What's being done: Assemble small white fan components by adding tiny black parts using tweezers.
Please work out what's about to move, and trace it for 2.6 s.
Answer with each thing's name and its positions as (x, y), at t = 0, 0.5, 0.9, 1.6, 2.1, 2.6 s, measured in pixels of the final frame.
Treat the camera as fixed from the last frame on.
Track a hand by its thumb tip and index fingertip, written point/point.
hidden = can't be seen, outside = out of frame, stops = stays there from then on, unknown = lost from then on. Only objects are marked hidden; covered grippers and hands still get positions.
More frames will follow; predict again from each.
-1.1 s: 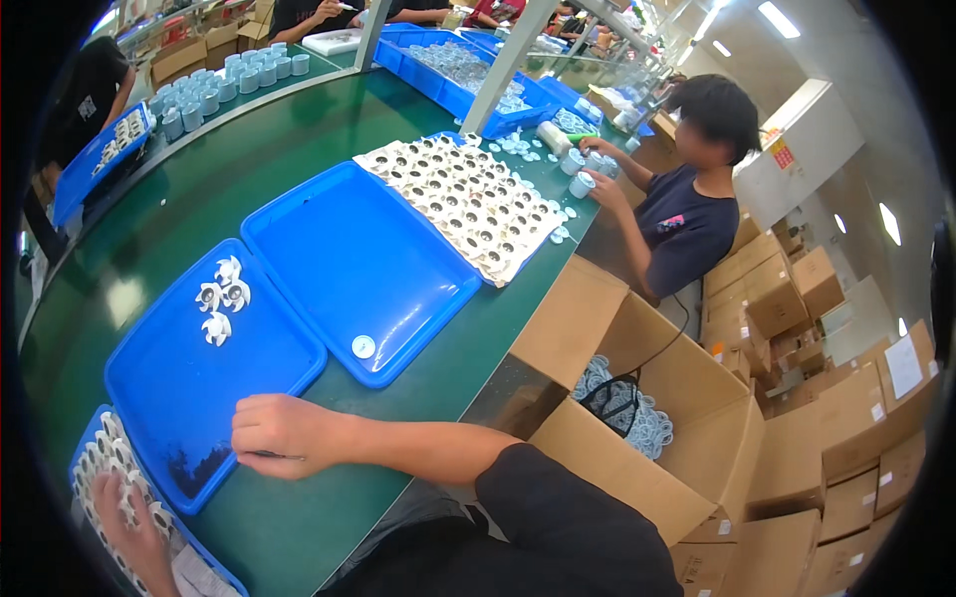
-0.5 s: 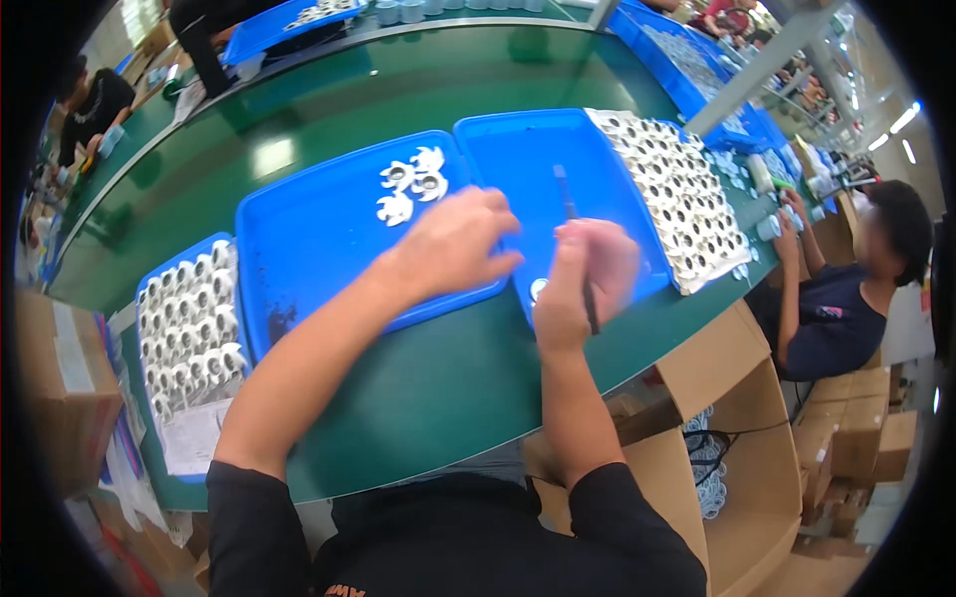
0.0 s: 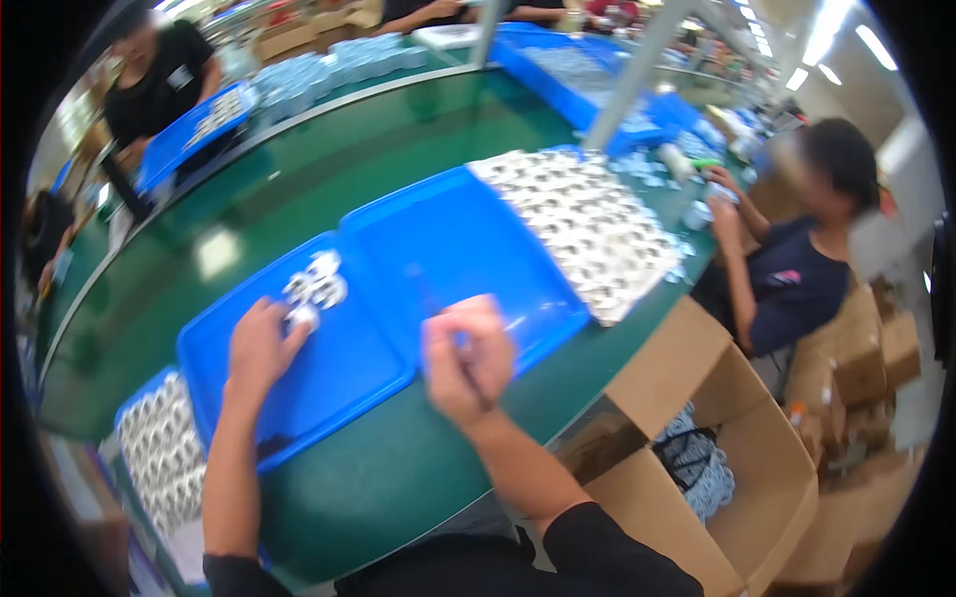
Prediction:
black tweezers: (453, 346) (406, 364) (361, 383) (287, 421) (282, 411) (281, 413)
small white fan impeller: (303, 318) (334, 486) (346, 491) (303, 469) stops
left hand: (303, 329)/(286, 319) (329, 510)/(328, 500) (361, 515)/(345, 504) (315, 503)/(310, 482) (315, 504)/(311, 481) (314, 495)/(304, 481)
right hand: (427, 319)/(440, 321) (382, 351)/(392, 349) (342, 376)/(349, 375) (276, 428)/(280, 423) (272, 417)/(275, 412) (270, 418)/(273, 413)

